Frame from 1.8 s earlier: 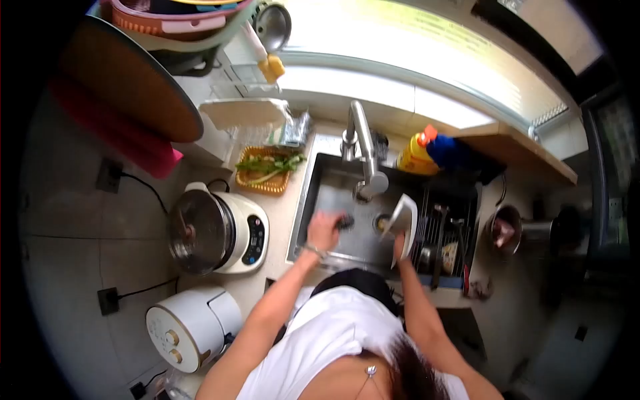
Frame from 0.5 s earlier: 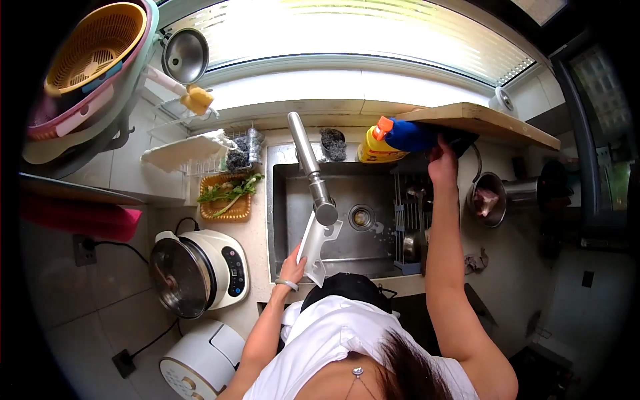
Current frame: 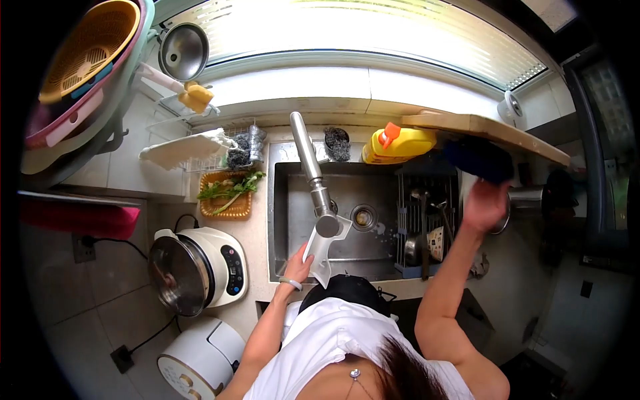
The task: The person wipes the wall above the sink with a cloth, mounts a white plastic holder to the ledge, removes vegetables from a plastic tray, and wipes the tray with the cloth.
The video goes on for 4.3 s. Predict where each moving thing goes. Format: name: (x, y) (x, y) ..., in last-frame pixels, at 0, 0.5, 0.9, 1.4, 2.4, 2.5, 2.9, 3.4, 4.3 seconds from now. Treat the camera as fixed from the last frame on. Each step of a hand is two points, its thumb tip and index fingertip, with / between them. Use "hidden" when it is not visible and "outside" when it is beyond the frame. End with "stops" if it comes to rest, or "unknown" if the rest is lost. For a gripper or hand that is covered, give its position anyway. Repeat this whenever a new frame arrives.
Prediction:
white plastic holder: (322, 250) (324, 251) (306, 250) (309, 250) (305, 251) (300, 253) (299, 252) (303, 246) (302, 246)
blue cloth: (479, 160) (490, 299) (452, 192) (452, 208) (355, 159) (365, 163) (389, 179) (357, 148) (336, 145)
steel wool scrubber on a dark dish: (337, 143) (337, 143) (337, 143) (337, 143) (342, 138) (353, 143) (425, 152) stops
left hand: (311, 256)/(308, 241) (313, 255)/(310, 244) (304, 257)/(300, 245) (307, 256)/(303, 243) (292, 256)/(292, 242) (291, 255)/(291, 244) (291, 256)/(290, 245) (290, 253)/(291, 240) (290, 253)/(292, 237)
right hand: (507, 188)/(504, 167) (511, 244)/(505, 211) (480, 174)/(466, 153) (471, 181)/(466, 169) (349, 144)/(350, 144) (357, 149)/(359, 148) (394, 157)/(395, 160) (365, 135)/(369, 122) (323, 152)/(315, 135)

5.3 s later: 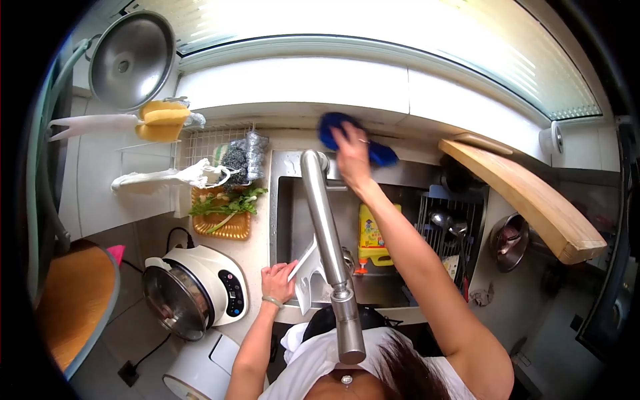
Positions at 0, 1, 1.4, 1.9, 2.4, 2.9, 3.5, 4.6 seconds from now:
blue cloth: (352, 140) (377, 147) (343, 135) (382, 143) (400, 117) (396, 100) (390, 89) (308, 82)
right hand: (348, 148)/(340, 128) (393, 151)/(384, 132) (344, 145)/(330, 126) (394, 147)/(398, 131) (401, 120)/(400, 101) (400, 104)/(394, 86) (365, 91)/(376, 68) (300, 73)/(288, 59)

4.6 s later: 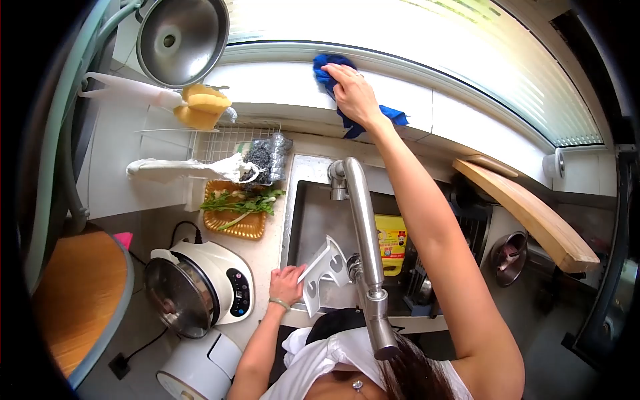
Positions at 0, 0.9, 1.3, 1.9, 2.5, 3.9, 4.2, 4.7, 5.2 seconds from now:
blue cloth: (345, 93) (299, 131) (375, 146) (408, 156) (369, 141) (394, 144) (379, 140) (364, 145) (343, 133)
right hand: (339, 83)/(328, 68) (320, 142)/(301, 134) (387, 155)/(375, 141) (419, 162)/(409, 148) (381, 148)/(369, 135) (401, 146)/(410, 137) (381, 143)/(385, 135) (372, 153)/(368, 132) (357, 139)/(352, 120)

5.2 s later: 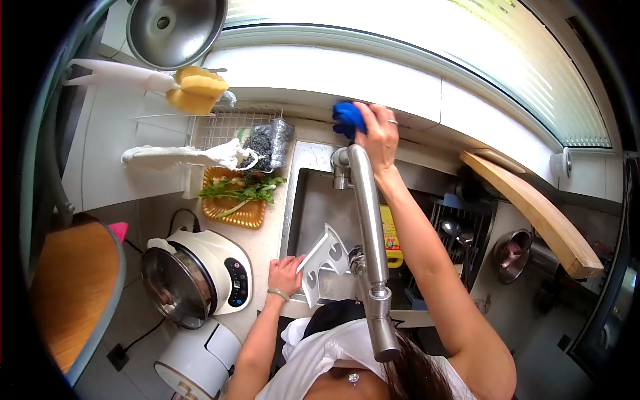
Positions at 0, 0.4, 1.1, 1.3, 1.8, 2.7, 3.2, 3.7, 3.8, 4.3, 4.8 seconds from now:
blue cloth: (348, 119) (363, 122) (326, 122) (318, 119) (315, 128) (422, 170) (416, 173) (416, 173) (417, 173) (416, 172) (399, 158)
right hand: (362, 126)/(358, 106) (371, 125)/(373, 111) (345, 129)/(336, 119) (337, 130)/(320, 124) (336, 144)/(312, 133) (431, 168)/(441, 152) (412, 145)/(430, 148) (410, 143)/(432, 148) (410, 143)/(432, 148) (409, 144)/(429, 148) (389, 158)/(413, 146)

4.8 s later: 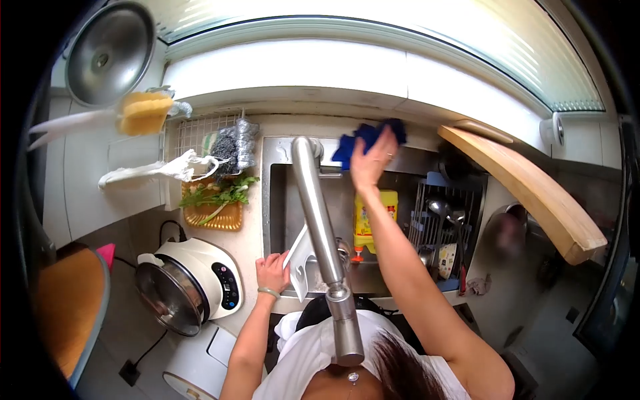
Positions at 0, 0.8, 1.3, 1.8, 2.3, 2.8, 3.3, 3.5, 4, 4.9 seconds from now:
white plastic holder: (301, 258) (301, 257) (303, 255) (304, 255) (304, 255) (306, 260) (329, 287) (356, 317) (368, 283) (404, 300)
blue cloth: (368, 142) (331, 183) (266, 129) (379, 162) (387, 99) (379, 141) (395, 155) stops
left hand: (287, 266)/(287, 253) (287, 266)/(287, 254) (288, 267)/(287, 252) (288, 266)/(288, 253) (288, 267)/(287, 253) (289, 268)/(289, 256) (303, 275)/(316, 265) (319, 300)/(337, 299) (334, 279)/(325, 249) (364, 334)/(365, 299)
right hand: (361, 142)/(385, 127) (335, 201)/(330, 181) (275, 158)/(264, 133) (382, 166)/(388, 144) (377, 103)/(369, 81) (385, 162)/(374, 152) (363, 263)/(364, 242) (394, 292)/(404, 283) (405, 268)/(398, 254) (415, 265)/(409, 252)

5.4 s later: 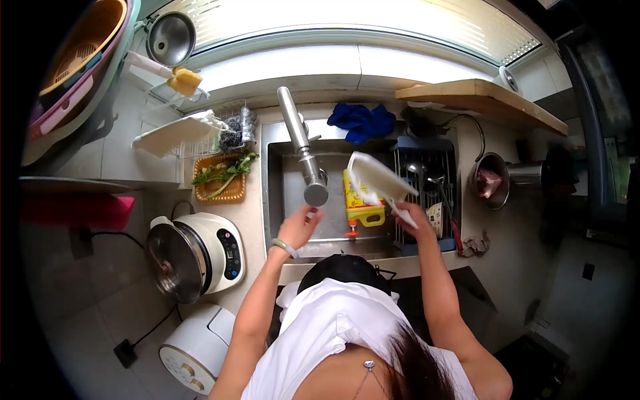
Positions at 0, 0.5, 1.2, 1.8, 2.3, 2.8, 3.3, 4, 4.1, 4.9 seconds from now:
white plastic holder: (380, 187) (319, 95) (309, 91) stops
blue cloth: (362, 121) (362, 121) (362, 121) (354, 120) (306, 183) (318, 82) (287, 94) (268, 193) (299, 222) (342, 152)
yellow plastic tray with green vegetables: (220, 178) (220, 178) (220, 178) (220, 178) (220, 178) (220, 178) (220, 178) (220, 178) (220, 178) (235, 189)
left hand: (322, 216)/(318, 201) (271, 109)/(270, 81) (279, 108)/(278, 104) (288, 115)/(277, 102) (321, 195)/(308, 176) (305, 83)/(318, 78) (277, 91)/(283, 84) (284, 204)/(278, 198) (300, 215)/(297, 208) (249, 209)/(251, 212)
right hand: (397, 201)/(393, 202) (350, 106)/(348, 111) (344, 92)/(338, 101) (353, 104)/(359, 102) (325, 179)/(316, 183) (354, 94)/(342, 92) (354, 95)/(342, 93) (328, 199)/(323, 198) (310, 208)/(311, 205) (340, 157)/(338, 145)

